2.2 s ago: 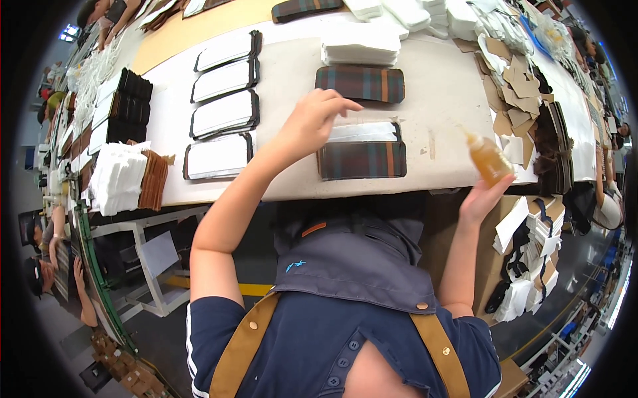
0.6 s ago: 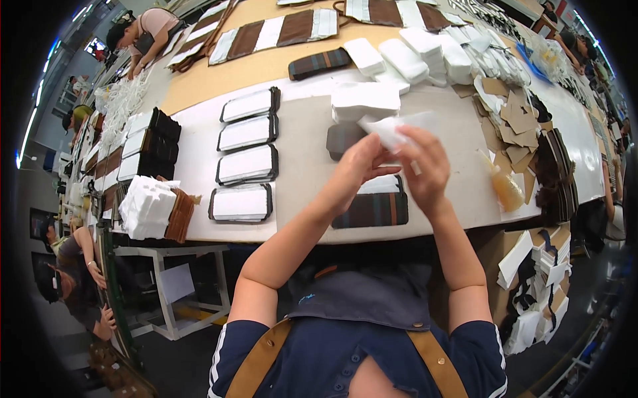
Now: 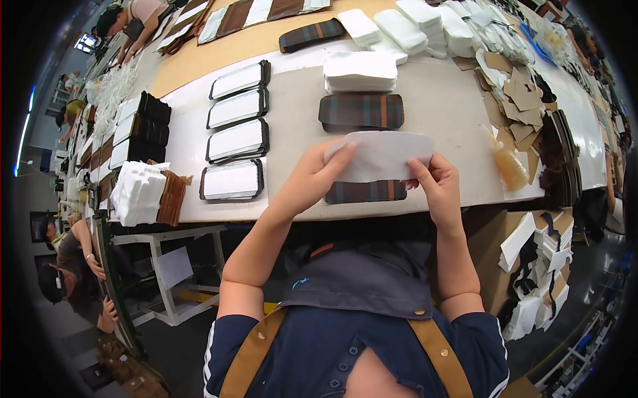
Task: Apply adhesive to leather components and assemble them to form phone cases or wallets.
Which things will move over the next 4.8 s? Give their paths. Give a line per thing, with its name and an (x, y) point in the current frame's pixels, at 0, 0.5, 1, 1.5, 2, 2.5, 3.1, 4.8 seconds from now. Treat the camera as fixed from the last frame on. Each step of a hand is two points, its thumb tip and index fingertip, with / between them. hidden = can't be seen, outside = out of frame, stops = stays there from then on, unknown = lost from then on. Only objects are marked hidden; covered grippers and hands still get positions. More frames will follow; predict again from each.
thin white rounded padding sheet: (379, 156) (376, 187) (386, 214) (371, 189) (366, 187) (366, 186) (366, 186) (372, 182)
left hand: (353, 147)/(364, 148) (332, 187)/(335, 188) (357, 210)/(356, 187) (333, 192)/(329, 192) (333, 193)/(336, 185) (333, 191)/(336, 183) (333, 192)/(335, 181) (323, 202)/(343, 188)
right hand: (412, 162)/(404, 161) (399, 185)/(405, 188) (397, 233)/(402, 221) (397, 186)/(409, 191) (392, 183)/(405, 185) (393, 183)/(406, 186) (394, 182)/(413, 169) (412, 176)/(414, 169)

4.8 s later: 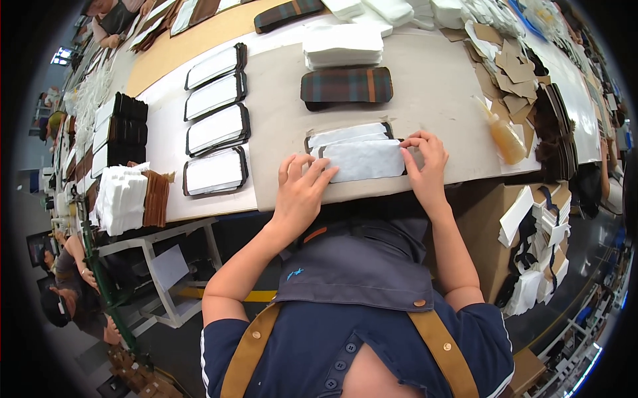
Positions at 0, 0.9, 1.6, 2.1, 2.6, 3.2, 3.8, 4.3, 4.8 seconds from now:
bunch of white cards: hidden hidden hidden (512, 209) (531, 210) (478, 162) (417, 103) (373, 59) (366, 66)
white rectangular card: hidden hidden hidden hidden hidden hidden hidden (417, 55) (403, 63)
left hand: (313, 185)/(332, 169) (350, 184)/(353, 165) (453, 216)/(458, 212) (497, 215)/(490, 211) (512, 239)/(511, 231) (475, 206)/(470, 190) (427, 141)/(415, 109) (392, 91)/(381, 69) (382, 97)/(374, 74)
right hand: (405, 152)/(407, 145) (413, 163)/(405, 139) (499, 202)/(504, 189) (507, 226)/(522, 218) (522, 224)/(532, 213) (487, 181)/(482, 146) (426, 116)/(417, 97) (415, 64)/(417, 72) (406, 76)/(418, 74)

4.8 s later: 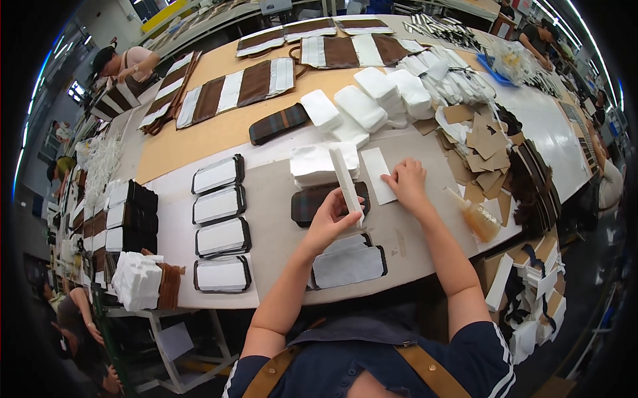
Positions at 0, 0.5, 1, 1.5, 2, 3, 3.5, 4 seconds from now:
bunch of white cards: (345, 184) (352, 184) (351, 185) (356, 185) (353, 182) (360, 186) stops
white rectangular card: hidden hidden hidden hidden (425, 153) (418, 166) stops
left hand: (360, 213)/(353, 189) (363, 217)/(356, 190) (364, 215)/(357, 190) (368, 220)/(362, 192) (365, 213)/(361, 189) (370, 221)/(367, 196) stops
right hand: (385, 178)/(395, 174) (355, 196)/(358, 181) (406, 168)/(415, 171) (355, 204)/(361, 186) (433, 153)/(436, 158) (366, 202)/(366, 189) (446, 148)/(449, 154) (446, 159)/(453, 156)

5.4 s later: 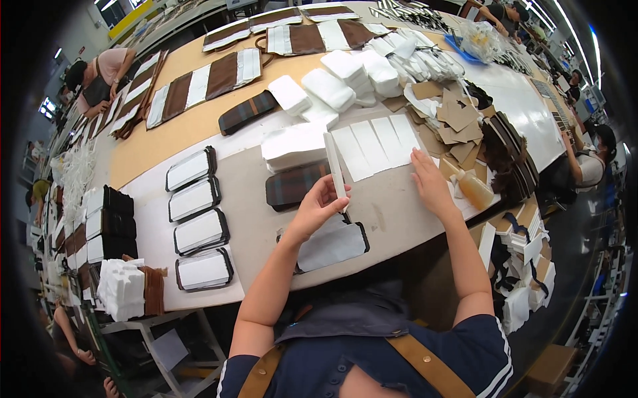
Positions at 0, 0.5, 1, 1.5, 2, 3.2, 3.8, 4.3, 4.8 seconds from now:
bunch of white cards: (335, 169) (338, 170) (349, 178) (348, 178) (333, 165) (342, 171) (348, 176) (356, 185) (340, 175)
white rectangular card: hidden hidden hidden (367, 177) (380, 209) stops
white rectangular card: hidden hidden hidden hidden hidden (405, 199) (398, 199) (392, 197) (392, 197)
white rectangular card: hidden hidden hidden hidden hidden hidden hidden (366, 185) (415, 193)
left hand: (348, 199)/(342, 176) (350, 201)/(345, 178) (356, 212)/(351, 182) (357, 212)/(356, 185) (346, 197)/(341, 172) (353, 207)/(353, 180) (356, 211)/(356, 182) (358, 222)/(359, 191) (349, 213)/(348, 183)
right hand: (416, 175)/(417, 154) (422, 174)/(416, 159) (349, 186)/(351, 169) (375, 183)/(372, 179) (389, 207)/(399, 208) (415, 199)/(419, 200) (401, 199)/(409, 186) (367, 193)/(363, 187) (423, 193)/(427, 196)

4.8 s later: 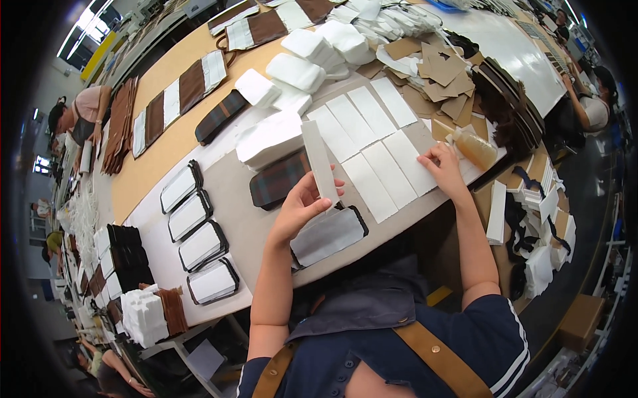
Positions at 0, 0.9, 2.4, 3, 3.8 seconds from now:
bunch of white cards: (319, 162) (368, 180) (478, 251) hidden hidden
white rectangular card: hidden (401, 179) (429, 155) stops
left hand: (334, 202)/(332, 167) (387, 223)/(372, 190) (475, 235)/(477, 236) (457, 230)/(460, 225) (377, 248)/(396, 238)
right hand: (419, 159)/(425, 162) (411, 180)/(409, 187) (498, 221)/(509, 207) (522, 238)/(522, 230) (405, 272)/(393, 278)

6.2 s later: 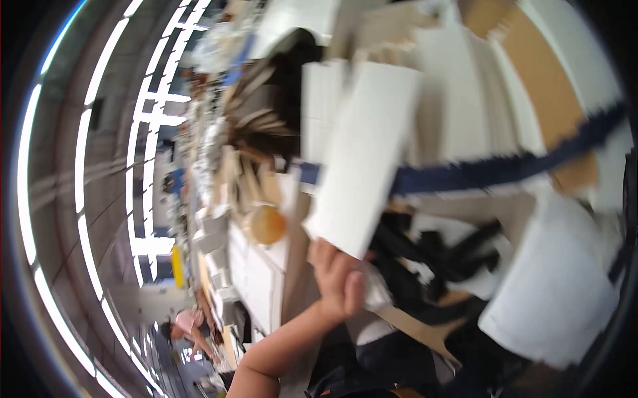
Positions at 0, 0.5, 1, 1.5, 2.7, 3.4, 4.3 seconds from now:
amber glue squeeze bottle: (266, 224) (266, 224) (266, 224) (266, 224) (266, 224) (246, 314) (223, 268)
left hand: (361, 269)/(365, 251) (358, 277)/(370, 255) (353, 278)/(365, 253) (373, 274)/(379, 251) (334, 360)/(331, 360) (282, 342)/(260, 315) (318, 337)/(295, 327)
right hand: (407, 216)/(411, 218) (346, 211)/(349, 211) (377, 253)/(378, 251) (429, 283)/(430, 282) (272, 233)/(254, 182) (237, 316)/(247, 273) (208, 268)/(215, 244)

